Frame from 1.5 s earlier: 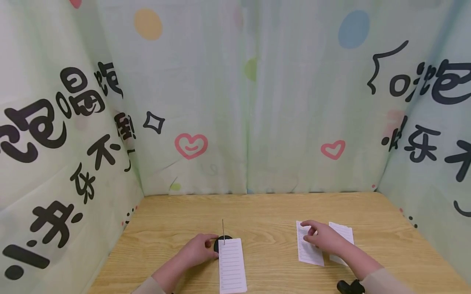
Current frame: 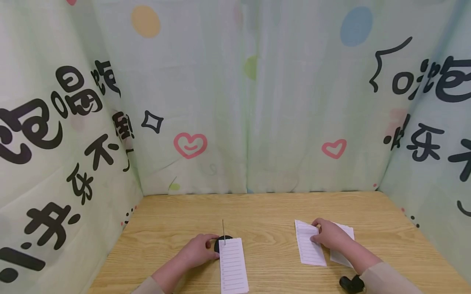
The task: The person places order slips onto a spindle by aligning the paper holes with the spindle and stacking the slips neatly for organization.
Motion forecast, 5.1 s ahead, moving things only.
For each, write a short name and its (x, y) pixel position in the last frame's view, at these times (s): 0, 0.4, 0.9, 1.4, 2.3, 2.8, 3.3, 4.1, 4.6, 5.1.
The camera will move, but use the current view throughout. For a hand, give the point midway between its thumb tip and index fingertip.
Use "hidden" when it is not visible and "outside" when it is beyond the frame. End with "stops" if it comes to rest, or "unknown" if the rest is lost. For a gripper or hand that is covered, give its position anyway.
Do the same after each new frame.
white lined order slip: (310, 243) (310, 243) (307, 240) (305, 241) (289, 239) (274, 239) (256, 235) (234, 237) (233, 239) (232, 241)
left hand: (227, 243) (227, 243) (227, 243) (227, 243) (226, 236) (223, 226) (225, 218) (229, 212) (229, 216) (229, 217)
right hand: (316, 231) (317, 227) (316, 220) (313, 220) (297, 217) (283, 214) (267, 211) (245, 212) (244, 214) (242, 215)

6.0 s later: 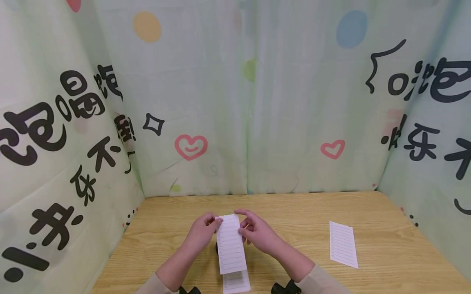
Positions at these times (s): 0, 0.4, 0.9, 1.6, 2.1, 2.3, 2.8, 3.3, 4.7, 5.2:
white lined order slip: (231, 243) (232, 251) (233, 258) (233, 266) (234, 267) stops
left hand: (229, 219) (229, 225) (231, 231) (231, 238) (231, 241) stops
right hand: (242, 218) (243, 224) (244, 232) (245, 242) (245, 245) (245, 245) (258, 241) (295, 233) (350, 230) (350, 232)

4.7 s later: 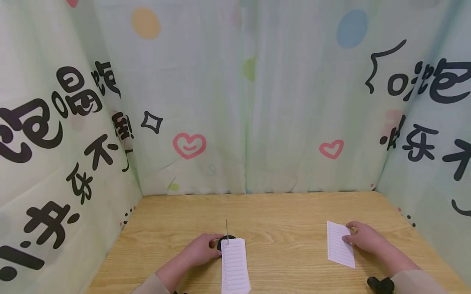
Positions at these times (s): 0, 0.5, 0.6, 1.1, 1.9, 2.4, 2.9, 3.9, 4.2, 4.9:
white lined order slip: (340, 244) (341, 244) (342, 244) (339, 245) (330, 243) (315, 243) (293, 246) (241, 240) (233, 240) (234, 239)
left hand: (230, 242) (230, 242) (230, 242) (230, 242) (229, 242) (226, 238) (223, 230) (230, 213) (230, 217) (233, 217)
right hand: (348, 230) (347, 232) (347, 231) (349, 224) (338, 221) (322, 219) (299, 220) (252, 213) (246, 214) (246, 214)

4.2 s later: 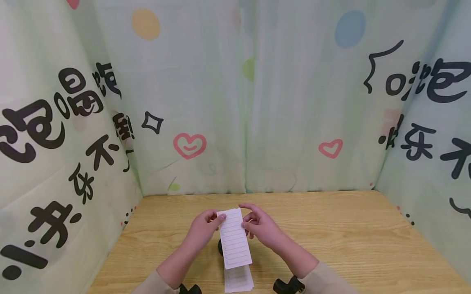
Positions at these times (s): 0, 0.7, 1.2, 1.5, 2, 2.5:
white lined order slip: (234, 238) (234, 238) (234, 239) (236, 240) (235, 247) (236, 257)
left hand: (230, 216) (234, 216) (233, 216) (231, 218) (231, 224) (232, 233)
right hand: (246, 213) (247, 213) (247, 213) (247, 215) (246, 222) (246, 232)

